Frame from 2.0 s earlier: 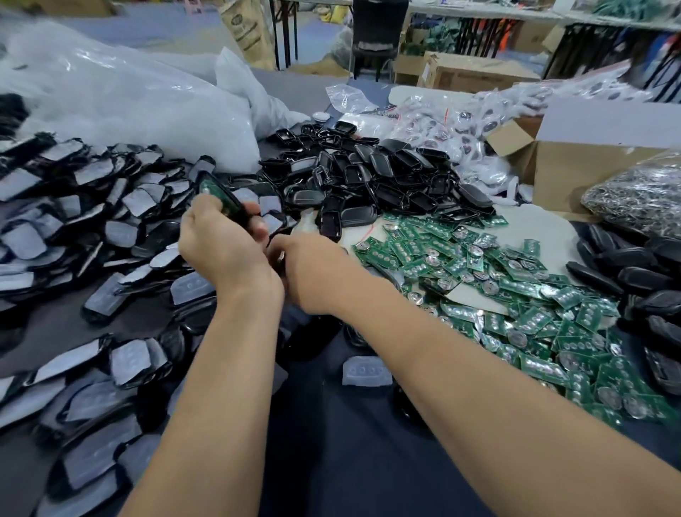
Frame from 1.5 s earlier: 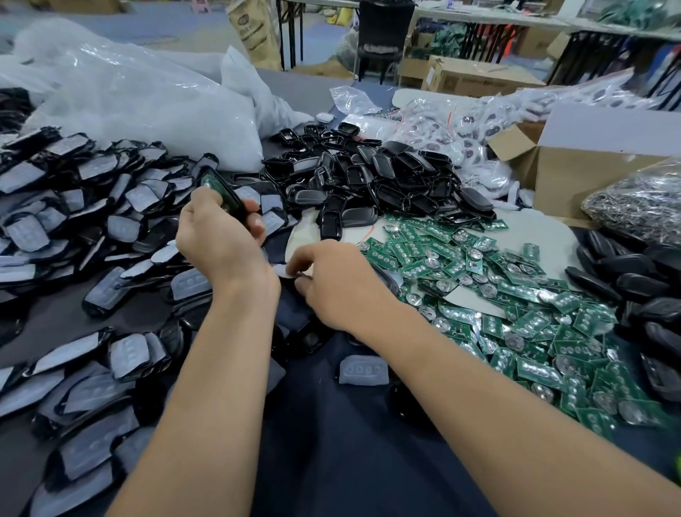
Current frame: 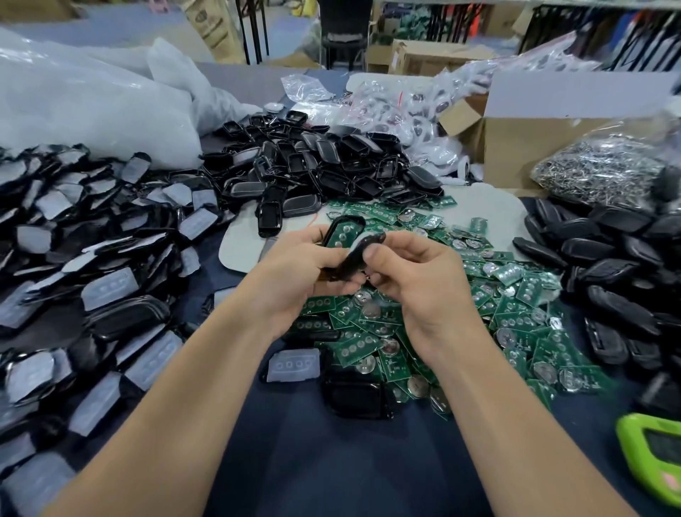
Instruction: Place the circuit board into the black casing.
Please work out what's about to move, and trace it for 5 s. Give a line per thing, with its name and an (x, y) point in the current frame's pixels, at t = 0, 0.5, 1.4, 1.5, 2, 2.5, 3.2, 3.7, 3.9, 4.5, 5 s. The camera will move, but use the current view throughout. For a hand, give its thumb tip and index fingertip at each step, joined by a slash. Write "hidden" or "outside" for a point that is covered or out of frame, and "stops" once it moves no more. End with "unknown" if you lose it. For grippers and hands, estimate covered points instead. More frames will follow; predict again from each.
black casing with fitted circuit board: (343, 235) (335, 230) (340, 228) (344, 228) (337, 233) (360, 236) (360, 247) (358, 248) (358, 248) (353, 266) (357, 257)
black cover with gray button pad: (356, 257) (360, 266) (364, 247) (367, 247) (382, 244) (373, 238) (367, 247) (364, 248) (363, 248) (357, 266) (362, 259)
left hand: (350, 259)/(357, 249) (346, 249)/(357, 243) (349, 248)/(348, 230) (353, 250)/(354, 234) (336, 232)/(349, 237) (361, 244)/(361, 215) (361, 265)/(360, 227) (368, 266)/(358, 231) (370, 267)/(360, 228) (360, 241)/(364, 235) (343, 228)/(360, 226)
right hand: (359, 257)/(365, 249) (361, 260)/(373, 259) (347, 263)/(361, 252) (354, 262)/(370, 254) (384, 256)/(379, 228) (364, 263)/(368, 228) (356, 271)/(355, 233) (356, 277)/(353, 239) (353, 272)/(350, 236) (353, 279)/(337, 241) (354, 273)/(342, 229)

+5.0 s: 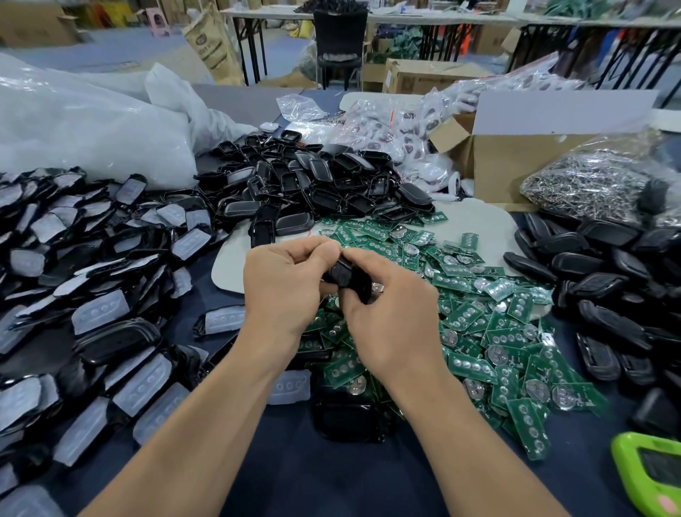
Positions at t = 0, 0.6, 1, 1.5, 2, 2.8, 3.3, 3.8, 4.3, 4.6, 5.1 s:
black casing with fitted circuit board: (347, 276) (362, 269) (362, 266) (359, 262) (355, 264) (345, 264) hidden hidden hidden hidden hidden
black cover with gray button pad: (352, 277) (366, 269) (367, 265) (363, 261) (362, 265) (353, 263) hidden hidden hidden hidden hidden
black casing shell: hidden hidden hidden hidden hidden hidden hidden hidden (333, 229) (387, 235) (379, 293)
left hand: (333, 247)/(349, 246) (350, 255)/(358, 246) (375, 263)/(379, 246) (363, 264)/(369, 243) (356, 251)/(370, 231) (326, 229)/(362, 257) (293, 223)/(317, 230) (261, 236)/(269, 217) (282, 251)/(289, 225) (295, 257)/(306, 232) (355, 273)/(349, 250)
right hand: (344, 291)/(332, 248) (364, 267)/(357, 247) (365, 272)/(367, 254) (367, 275)/(363, 244) (356, 280)/(353, 264) (346, 284)/(346, 271) (473, 225)/(460, 204) (350, 228)/(344, 192) (356, 239)/(327, 210) (373, 240)/(372, 220) (398, 297)/(367, 268)

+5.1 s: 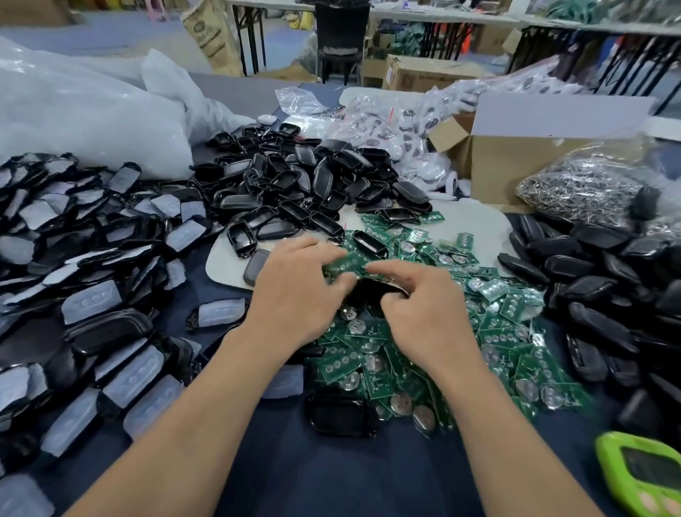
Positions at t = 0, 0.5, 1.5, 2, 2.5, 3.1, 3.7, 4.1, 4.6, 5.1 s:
black casing shell: (375, 291) (381, 294) (393, 299) (382, 261) (373, 259) (379, 263) (377, 262) (376, 261) (376, 270) (378, 273)
green circuit board: (346, 264) (363, 264) (420, 257) (405, 256) (390, 257) (387, 268) (388, 267) (389, 266) (383, 271) (380, 272)
left hand: (350, 270)/(345, 247) (352, 261)/(363, 259) (389, 315)/(394, 277) (376, 280)/(363, 207) (369, 276)/(377, 238) (375, 283)/(382, 241) (376, 284)/(379, 240) (377, 283)/(379, 239) (379, 271)/(382, 244) (374, 272)/(383, 256)
right hand: (393, 295)/(363, 265) (365, 276)/(367, 241) (420, 270)/(421, 253) (399, 271)/(401, 269) (399, 266)/(402, 251) (396, 268)/(404, 266) (398, 264)/(405, 265) (402, 263)/(407, 261) (390, 269)/(403, 269) (386, 269)/(386, 259)

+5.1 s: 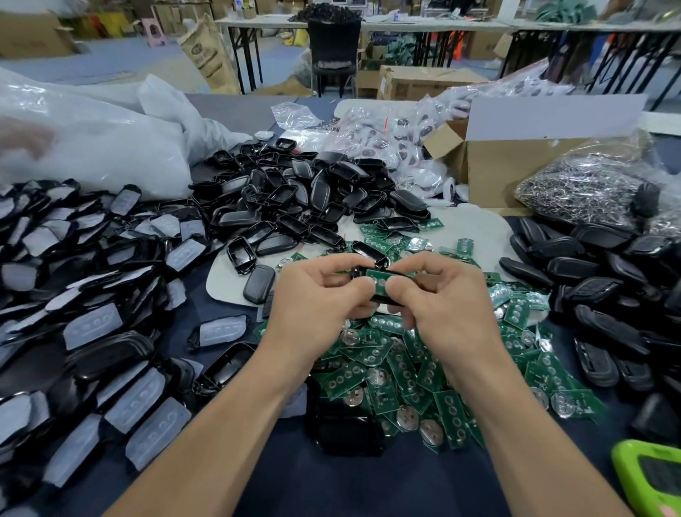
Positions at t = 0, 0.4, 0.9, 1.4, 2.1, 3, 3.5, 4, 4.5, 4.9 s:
black casing shell: (377, 285) (370, 289) (374, 275) (372, 274) (369, 275) (375, 296) (367, 310) (375, 286) (382, 281) (380, 288)
green circuit board: (379, 284) (372, 291) (376, 277) (372, 275) (371, 275) (373, 286) (398, 277) (378, 285) (385, 281) (380, 289)
left hand: (373, 284)/(381, 268) (365, 295)/(369, 275) (360, 277)/(368, 258) (362, 268)/(357, 262) (358, 280)/(354, 248) (363, 290)/(360, 286) (360, 306)/(362, 244) (358, 284)/(362, 259) (363, 284)/(364, 257) (372, 291)/(370, 258)
right hand: (385, 280)/(385, 270) (377, 287)/(373, 273) (388, 278)/(388, 254) (385, 283)/(393, 268) (390, 282)/(390, 272) (394, 281)/(389, 259) (405, 267)/(405, 265) (386, 275)/(390, 263) (395, 266)/(400, 258) (385, 272)/(390, 269)

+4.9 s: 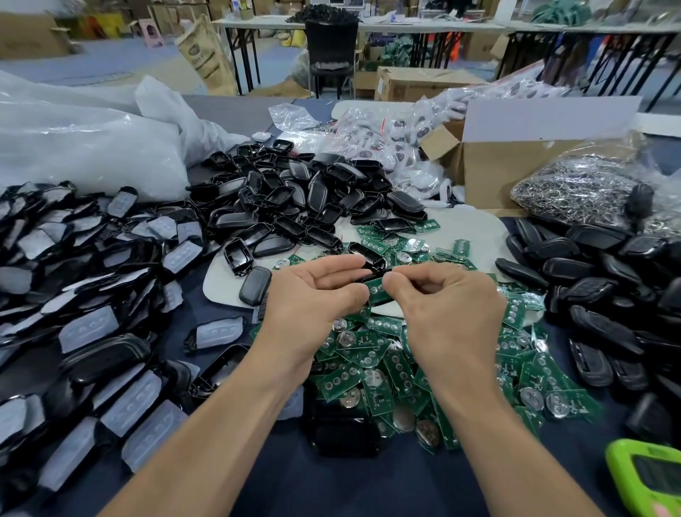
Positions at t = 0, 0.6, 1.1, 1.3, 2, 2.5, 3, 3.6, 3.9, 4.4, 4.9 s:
black casing shell: (377, 289) (375, 279) (363, 285) (368, 285) (284, 235) (161, 219) (284, 251) (338, 275) (324, 275) stops
green circuit board: (377, 290) (370, 285) (363, 287) (368, 286) (290, 231) (160, 218) (283, 245) (339, 277) (324, 273) stops
black cover with gray button pad: (218, 333) (218, 333) (218, 333) (218, 333) hidden hidden (365, 280) (389, 279) (373, 285) (371, 290) (379, 281)
left hand: (369, 292)/(367, 259) (362, 290)/(355, 259) (368, 302)/(369, 271) (366, 305)/(369, 273) (283, 236)/(280, 222) (158, 232)/(158, 223) (283, 249)/(294, 255) (377, 279)/(379, 272) (367, 284)/(353, 302) (367, 287)/(343, 306) (362, 280)/(365, 288)
right hand: (382, 273)/(387, 270) (375, 267)/(387, 258) (373, 280)/(368, 280) (375, 294)/(370, 291) (354, 289)/(342, 274) (223, 314)/(220, 307) (373, 279)/(379, 284) (392, 282)/(400, 282) (369, 317)/(388, 305) (367, 318)/(367, 274) (377, 294)/(387, 250)

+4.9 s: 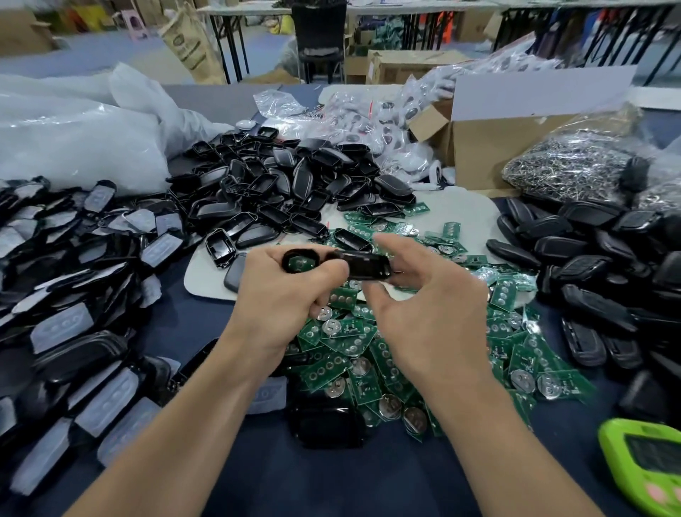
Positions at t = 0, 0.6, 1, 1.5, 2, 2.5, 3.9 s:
black casing shell: (301, 261) (331, 274) (323, 276) (336, 273) (346, 270) (344, 266) (384, 314)
green circuit board: (301, 263) (331, 275) (322, 276) hidden hidden hidden hidden
black cover with gray button pad: (360, 265) (385, 254) (370, 266) (345, 270) (349, 269) (346, 260) (397, 277)
left hand: (343, 266)/(346, 274) (366, 286)/(383, 251) (312, 259)/(338, 250) (332, 262)/(365, 252) (334, 246)/(377, 259) (362, 241)/(386, 232) (388, 340)/(385, 290)
right hand: (360, 281)/(369, 234) (396, 249)/(373, 244) (373, 264)/(372, 257) (327, 289)/(342, 260) (323, 280)/(333, 275) (332, 285)/(330, 282) (420, 238)/(380, 259)

